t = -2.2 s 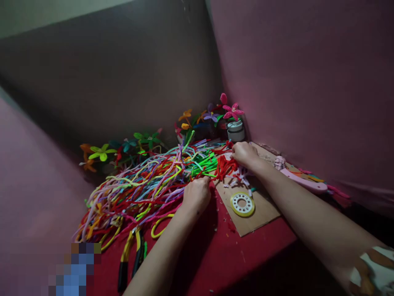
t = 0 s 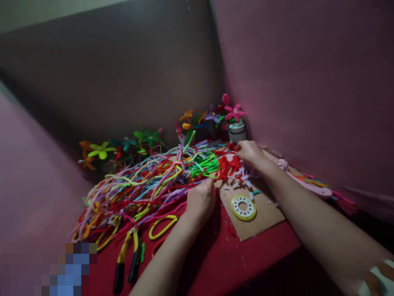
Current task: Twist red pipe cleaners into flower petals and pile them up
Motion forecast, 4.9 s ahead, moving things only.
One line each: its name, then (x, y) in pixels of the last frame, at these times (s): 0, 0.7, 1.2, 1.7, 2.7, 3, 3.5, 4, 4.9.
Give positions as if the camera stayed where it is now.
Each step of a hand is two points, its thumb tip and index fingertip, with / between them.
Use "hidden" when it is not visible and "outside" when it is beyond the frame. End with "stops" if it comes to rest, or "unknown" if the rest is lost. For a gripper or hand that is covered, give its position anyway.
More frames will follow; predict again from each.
red pipe cleaner: hidden hidden hidden (144, 163) (148, 161) (146, 170) (159, 177) (175, 171) (179, 142)
left hand: (213, 187)/(216, 182) (126, 194)/(132, 194) (150, 172)/(155, 170) (149, 165)/(149, 170) (157, 175)/(159, 177) (147, 173)/(148, 174) (158, 179)/(158, 178) (168, 182)/(161, 164) (179, 175)/(177, 165)
right hand: (239, 153)/(238, 152) (206, 168)/(204, 169) (201, 182)/(199, 185) (202, 186)/(198, 187) (202, 188)/(198, 191) (201, 189)/(198, 192) (167, 174)/(164, 182) (181, 172)/(183, 173) (197, 153)/(195, 158)

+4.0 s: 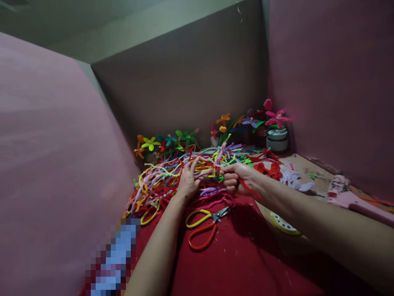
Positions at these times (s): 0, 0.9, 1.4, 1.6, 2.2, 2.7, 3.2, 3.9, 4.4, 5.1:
red pipe cleaner: (215, 167) (234, 139) (243, 168) (250, 178) (266, 169) (265, 165) hidden hidden hidden hidden
red pipe cleaner: hidden hidden hidden hidden hidden hidden hidden hidden (199, 146) (206, 143)
left hand: (202, 177)/(198, 160) (212, 173)/(210, 163) (236, 179)/(237, 184) (247, 189)/(243, 197) (248, 181)/(246, 183) (244, 181)/(244, 185) (169, 173)/(169, 174) (199, 154)/(201, 154) (195, 147)/(196, 148) (200, 146)/(202, 146)
right hand: (220, 169)/(223, 170) (249, 152)/(250, 155) (240, 174)/(240, 170) (255, 165)/(254, 167) (283, 168)/(280, 166) (285, 155)/(285, 158) (236, 180)/(237, 185) (228, 231)/(226, 230) (228, 233)/(226, 230) (218, 149)/(210, 137)

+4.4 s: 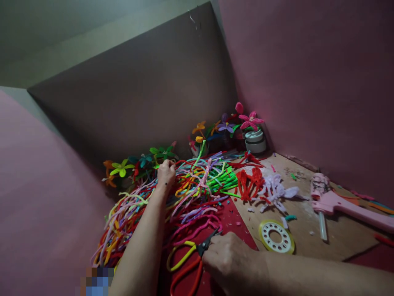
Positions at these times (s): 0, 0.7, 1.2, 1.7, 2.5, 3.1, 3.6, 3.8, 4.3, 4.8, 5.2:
red pipe cleaner: (177, 163) (182, 161) (192, 135) (199, 130) (226, 155) (245, 172) (252, 159) (246, 189) (218, 243) (216, 238) (225, 216)
left hand: (173, 165)/(174, 166) (174, 166)/(177, 165) (195, 179)/(183, 165) (200, 171)/(196, 169) (197, 173)/(193, 164) (209, 179)/(212, 175) (238, 200)/(238, 206) (229, 226)/(230, 235) (210, 274)/(214, 284) (202, 269)/(207, 271) (190, 271)/(192, 259)
right hand: (215, 275)/(212, 271) (191, 170)/(180, 156) (190, 138)/(187, 143) (195, 133)/(191, 133) unknown

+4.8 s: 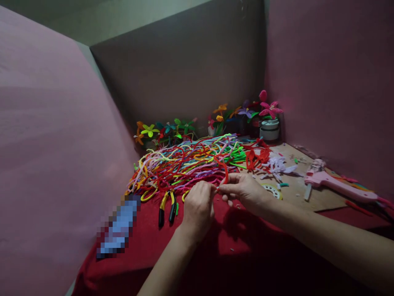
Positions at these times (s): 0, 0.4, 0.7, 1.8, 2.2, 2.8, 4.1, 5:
red and yellow scissors: (185, 197) (205, 197) (206, 199) (208, 200) (212, 201) (213, 205) (213, 201) (201, 200)
red pipe cleaner: (227, 174) (234, 166) (239, 163) (236, 155) (237, 156) (237, 157) (239, 159) (248, 156)
left hand: (214, 189)/(216, 193) (199, 201)/(200, 197) (199, 201)/(201, 199) (199, 207)/(204, 192) (206, 209)/(210, 198) (210, 212)/(211, 202) (204, 211)/(206, 198) (198, 204)/(197, 201)
right hand: (219, 187)/(222, 187) (226, 178)/(230, 179) (230, 175)/(233, 177) (232, 175)/(235, 175) (232, 175)/(234, 175) (232, 176)/(235, 175) (231, 179)/(235, 179) (237, 168)/(240, 169)

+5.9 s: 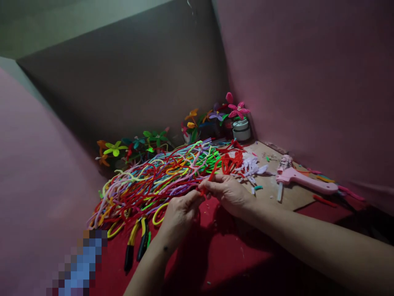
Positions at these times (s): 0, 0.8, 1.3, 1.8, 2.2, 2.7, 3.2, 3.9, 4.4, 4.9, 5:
red pipe cleaner: (214, 171) (201, 202) (197, 205) (226, 192) (242, 217) (193, 213) (194, 162) (184, 181) (185, 184) (187, 190) (188, 190)
left hand: (202, 200)/(203, 207) (170, 240)/(169, 251) (152, 247)/(162, 244) (126, 213)/(125, 212) (211, 219)/(206, 196) (214, 202)/(223, 195) (186, 177)/(190, 178) (187, 183)/(191, 181) (188, 184)/(190, 183) (184, 183)/(184, 192) (184, 183)/(184, 191)
right hand: (206, 183)/(207, 185) (223, 155)/(221, 159) (222, 160)/(216, 158) (228, 159)/(228, 152) (229, 160)/(232, 152) (214, 168)/(212, 167) (191, 171)/(191, 171) (189, 187)/(191, 199) (188, 191)/(193, 200) (193, 193)/(192, 195) (193, 191)/(189, 195)

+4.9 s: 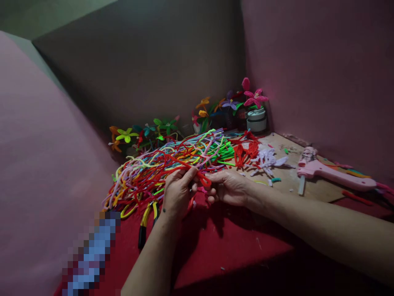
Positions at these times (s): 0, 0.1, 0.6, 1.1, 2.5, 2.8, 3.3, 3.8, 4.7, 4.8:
red pipe cleaner: (201, 176) (201, 176) (196, 174) (194, 173) (192, 174) (194, 171) (196, 187) (194, 188) (191, 170) (198, 170)
left hand: (198, 168)/(197, 178) (198, 169)/(198, 177) (194, 167)/(195, 174) (201, 171)/(199, 181) (202, 172)/(198, 185) (204, 174)/(201, 185) (197, 178)/(190, 190) (189, 175)/(186, 186) (181, 167)/(182, 171) (193, 172)/(195, 175)
right hand: (206, 180)/(205, 182) (206, 178)/(202, 181) (204, 182)/(204, 181) (202, 185)/(207, 193) (201, 187)/(206, 190) (203, 187)/(208, 192) (210, 195)/(213, 201) (210, 201)/(215, 203) (202, 180)/(210, 184) (202, 179)/(209, 184)

